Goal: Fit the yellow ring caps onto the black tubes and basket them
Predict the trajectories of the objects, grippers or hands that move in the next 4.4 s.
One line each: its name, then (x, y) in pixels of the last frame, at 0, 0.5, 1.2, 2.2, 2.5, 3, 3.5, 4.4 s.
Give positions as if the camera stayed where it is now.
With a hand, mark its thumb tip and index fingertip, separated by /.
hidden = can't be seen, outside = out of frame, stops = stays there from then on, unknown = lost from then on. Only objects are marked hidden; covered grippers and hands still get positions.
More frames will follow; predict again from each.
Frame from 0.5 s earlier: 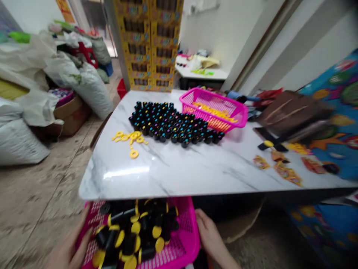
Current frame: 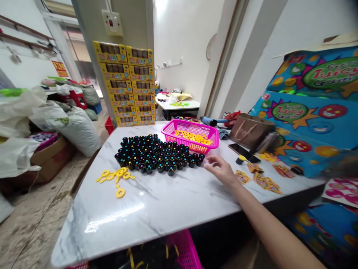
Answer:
bunch of black tubes: (193, 160) (188, 160) (182, 168) (174, 183) (176, 179) (177, 177) (180, 178) (176, 181)
right hand: (205, 165)/(207, 160) (190, 165)/(190, 153) (188, 165)/(185, 158) (177, 177)/(173, 167) (177, 176)/(173, 167) (176, 174)/(174, 167) stops

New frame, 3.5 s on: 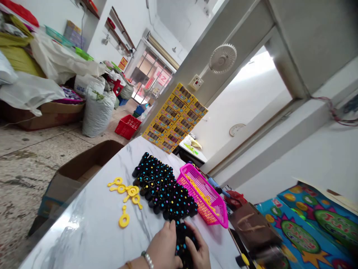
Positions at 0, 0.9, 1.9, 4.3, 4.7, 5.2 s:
black tube: hidden (191, 265) (191, 265) outside outside outside
yellow ring cap: (124, 220) (124, 220) (124, 220) outside outside outside
left hand: (177, 267)/(175, 223) (172, 229)/(172, 222) (153, 268)/(153, 265) outside outside outside
right hand: (188, 237)/(185, 223) (189, 236)/(187, 223) outside/(201, 245) (138, 268)/outside outside outside

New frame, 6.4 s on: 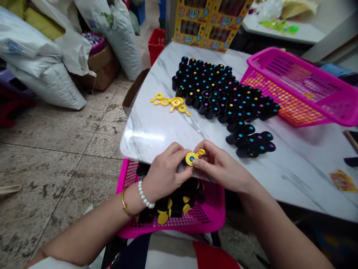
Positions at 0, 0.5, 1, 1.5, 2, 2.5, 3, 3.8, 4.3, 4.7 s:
black tube: (190, 161) (187, 162) (187, 182) (200, 198) (202, 176) hidden hidden hidden hidden hidden
yellow ring cap: (192, 158) (191, 160) (189, 180) (203, 196) (206, 180) hidden hidden hidden hidden hidden
black tube: hidden hidden hidden hidden hidden (230, 138) (230, 138) (198, 157) stops
yellow ring cap: hidden hidden hidden hidden hidden hidden (226, 166) (207, 156) (203, 153) (205, 156)
left hand: (190, 166)/(194, 159) (193, 169)/(195, 156) (188, 183)/(194, 178) (206, 201)/(197, 188) (193, 159)/(196, 142) (173, 118)/(171, 121) (232, 147)/(229, 134) (205, 165)/(205, 155) (210, 158)/(205, 158) (210, 160)/(208, 150)
right hand: (192, 160)/(196, 157) (199, 152)/(198, 158) (188, 176)/(192, 172) (206, 190)/(206, 187) (205, 178)/(203, 178) (203, 193)/(199, 187) (226, 170)/(222, 168) (209, 153)/(213, 155) (206, 150)/(211, 154) (208, 150)/(212, 149)

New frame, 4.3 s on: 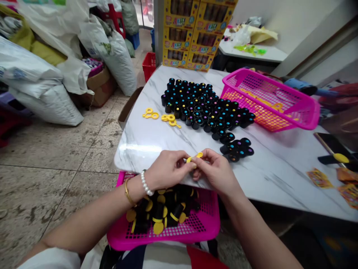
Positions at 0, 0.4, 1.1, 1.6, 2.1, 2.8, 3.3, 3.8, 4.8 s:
black tube: (188, 164) (190, 164) (190, 163) (191, 162) (187, 162) (192, 169) (184, 213) hidden hidden
yellow ring cap: (191, 159) (192, 162) (193, 161) (195, 162) (191, 161) (194, 168) (188, 212) hidden hidden
yellow ring cap: (155, 116) (155, 116) (155, 116) (155, 116) (155, 116) (155, 116) (155, 116) (180, 142) (220, 171)
left hand: (196, 164)/(193, 164) (197, 165)/(195, 157) (197, 170)/(192, 159) (197, 170)/(192, 159) (196, 169)/(192, 158) (197, 178)/(195, 172) (171, 146)/(170, 134) (182, 141)/(178, 146) (201, 171)/(202, 161)
right hand: (192, 156)/(198, 160) (194, 157)/(198, 156) (220, 174)/(215, 172) outside/(355, 160) outside (189, 165)/(193, 160) (190, 205)/(187, 204) (210, 194)/(204, 182) (224, 170)/(217, 158)

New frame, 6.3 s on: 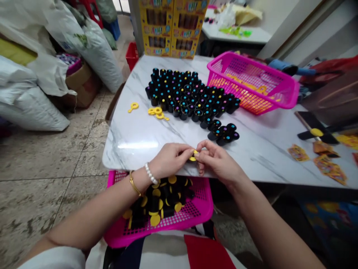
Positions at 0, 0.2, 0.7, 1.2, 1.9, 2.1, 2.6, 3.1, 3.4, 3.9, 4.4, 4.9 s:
black tube: (191, 158) (190, 157) (188, 161) (189, 159) (187, 161) (190, 158) (186, 183) hidden hidden hidden hidden hidden
yellow ring cap: (194, 156) (192, 156) (189, 164) (196, 162) (194, 163) (194, 158) (191, 187) hidden hidden hidden hidden hidden
black tube: hidden hidden hidden hidden hidden hidden hidden (216, 136) (216, 136) (216, 136) (200, 144) (195, 155)
yellow ring cap: hidden hidden hidden hidden hidden hidden hidden (155, 122) (168, 125) (218, 167) (227, 167) (198, 153)
left hand: (192, 154)/(195, 161) (194, 165)/(194, 156) (198, 168)/(192, 155) (196, 165)/(196, 155) (191, 162)/(186, 159) (186, 160)/(184, 158) (181, 176)/(184, 165) (155, 125)/(156, 124) (172, 138)/(173, 137) (216, 146)/(212, 136) (201, 149)/(203, 141) (197, 159)/(198, 150)
right hand: (193, 155)/(197, 152) (195, 154)/(194, 150) (191, 157)/(195, 155) (206, 152)/(203, 155) (190, 163)/(187, 155) (190, 161)/(187, 154) (187, 185)/(183, 180) (191, 193)/(187, 185) (209, 174)/(204, 163) (222, 171)/(215, 167) (229, 171)/(221, 159) (199, 146)/(195, 143)

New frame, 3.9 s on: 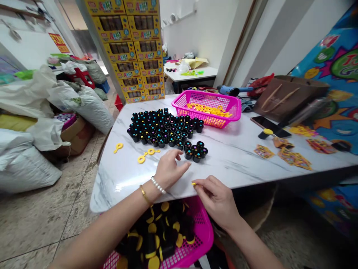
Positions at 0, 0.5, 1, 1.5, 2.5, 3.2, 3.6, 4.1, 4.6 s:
black tube: (189, 155) (176, 165) (174, 176) (172, 174) (172, 177) (171, 177) (168, 227) hidden hidden
yellow ring cap: (194, 183) (200, 181) (175, 174) (174, 171) (173, 175) (173, 173) (169, 222) hidden hidden
yellow ring cap: (142, 159) (142, 159) (142, 159) (142, 159) (142, 159) (142, 159) (141, 160) (204, 180) (198, 178)
black tube: hidden hidden hidden hidden hidden hidden hidden (198, 158) (181, 170)
left hand: (189, 164)/(185, 156) (179, 170)/(177, 162) (177, 180)/(177, 171) (178, 175)/(176, 176) (176, 180)/(175, 171) (177, 184)/(172, 176) (142, 164)/(141, 161) (205, 183)/(198, 177) (184, 172)/(182, 166)
right hand: (198, 186)/(192, 183) (202, 184)/(194, 175) (173, 168)/(171, 165) (172, 166)/(171, 166) (178, 167)/(180, 170) (166, 175)/(172, 174) (169, 224)/(166, 219) (202, 172)/(200, 171) (199, 175)/(195, 171)

